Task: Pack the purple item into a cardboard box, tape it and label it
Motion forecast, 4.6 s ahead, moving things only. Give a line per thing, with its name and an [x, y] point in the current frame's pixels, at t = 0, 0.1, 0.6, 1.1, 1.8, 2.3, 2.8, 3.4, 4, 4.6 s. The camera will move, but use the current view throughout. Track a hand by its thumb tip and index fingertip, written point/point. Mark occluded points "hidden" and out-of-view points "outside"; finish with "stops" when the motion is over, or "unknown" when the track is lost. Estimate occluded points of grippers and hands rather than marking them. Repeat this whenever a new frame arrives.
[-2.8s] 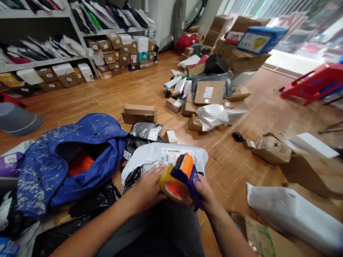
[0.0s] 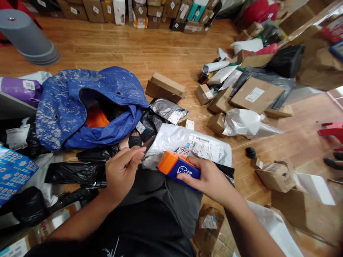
blue and orange tape dispenser: [179, 167] [178, 169] [176, 168] [173, 165] [173, 164] [185, 165] [216, 171] [249, 178] [255, 192] hidden
white plastic mailer bag: [190, 147] [190, 147] [190, 147] [190, 147] [190, 147] [191, 146] [180, 148] [176, 144] [169, 138] [255, 104]
left hand: [141, 154]/[145, 148] [139, 161]/[144, 156] [144, 154]/[142, 151] [148, 150]/[143, 144] [156, 155]/[154, 151] [161, 146]/[157, 145] [154, 140]/[147, 138] [210, 192]/[225, 174] [213, 173]/[222, 159] outside/[295, 65]
right hand: [176, 174]/[187, 175] [175, 176]/[187, 176] [173, 174]/[185, 174] [169, 170]/[183, 171] [171, 170]/[183, 172] [184, 169]/[195, 175] unknown

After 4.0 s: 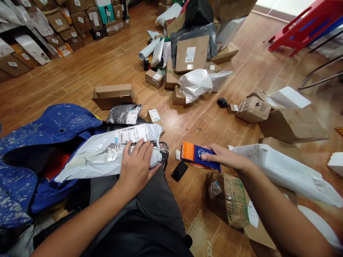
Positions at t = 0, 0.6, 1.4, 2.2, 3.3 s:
blue and orange tape dispenser: [199, 156] hidden hidden [80, 202] [183, 204]
white plastic mailer bag: [110, 152] [115, 95] [167, 108] [100, 163] [118, 159]
left hand: [157, 161]/[157, 144] [45, 60]/[60, 67] [88, 98]/[91, 86] [51, 196]/[81, 185] [81, 176]/[90, 171]

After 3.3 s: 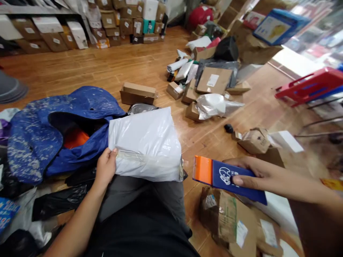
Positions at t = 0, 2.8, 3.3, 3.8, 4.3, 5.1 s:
blue and orange tape dispenser: [226, 178] hidden [209, 191] [199, 196] [192, 187] [208, 194]
white plastic mailer bag: [146, 145] [155, 157] [159, 159] [159, 156] [161, 155] [162, 157]
left hand: [118, 148]/[120, 148] [122, 150]/[124, 146] [122, 169]/[125, 157] [130, 155]/[130, 153] [129, 157]/[131, 154] [130, 156]/[128, 156]

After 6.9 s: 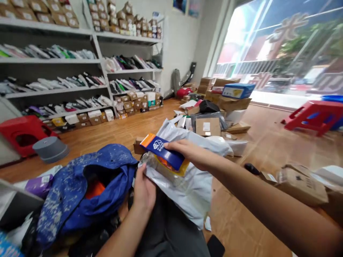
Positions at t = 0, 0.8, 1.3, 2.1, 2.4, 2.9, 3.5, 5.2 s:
blue and orange tape dispenser: [165, 153] [148, 176] [159, 191] [218, 203] [221, 204] [211, 204] [193, 131] hidden
white plastic mailer bag: [185, 171] [169, 193] [160, 186] [152, 185] [155, 184] [155, 180] [160, 153] [171, 198]
left hand: [145, 160]/[149, 156] [146, 184]/[147, 182] [139, 188]/[145, 187] [130, 183]/[130, 188] [134, 184]/[132, 188] [170, 216]/[172, 191] [157, 123]/[159, 128] [139, 187]/[140, 187]
right hand: [160, 146]/[164, 157] [142, 170]/[157, 178] [158, 188]/[169, 197] [218, 206]/[226, 211] [224, 208]/[228, 213] [212, 204]/[210, 210] [194, 117]/[190, 127] unknown

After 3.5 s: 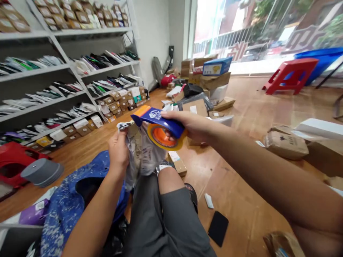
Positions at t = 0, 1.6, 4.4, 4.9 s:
blue and orange tape dispenser: [160, 127] hidden outside [248, 241]
white plastic mailer bag: [142, 153] [164, 193] [167, 193] [171, 194]
left hand: [126, 126]/[131, 129] [132, 190]/[134, 190] [147, 195]/[139, 203] [155, 201]/[145, 215]

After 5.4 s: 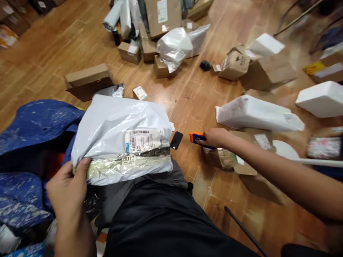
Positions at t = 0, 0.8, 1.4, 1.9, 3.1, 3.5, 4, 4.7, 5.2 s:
blue and orange tape dispenser: [200, 139] [189, 119] [188, 121] stops
white plastic mailer bag: [124, 140] [132, 136] [134, 148] [136, 130] [110, 143] [114, 143] [108, 149] [108, 152] [108, 152]
white paper shipping label: [172, 126] [172, 126] [170, 123] [190, 85] [131, 77] [142, 81] [138, 145] [94, 116] [102, 125]
left hand: [85, 160]/[83, 162] [145, 145]/[137, 120] [89, 134]/[77, 133] [141, 122]/[131, 91] [56, 126]/[62, 126] [53, 128]/[64, 130] [137, 131]/[125, 106] [96, 118]/[100, 108] [94, 122]/[97, 125]
right hand: [197, 141]/[203, 140] [186, 120]/[189, 122] [168, 124]/[170, 123] [173, 96]/[170, 84] [121, 83]/[126, 82] [131, 83]/[133, 84] [142, 144]/[133, 130] [86, 130]/[108, 119] [104, 115]/[102, 126]

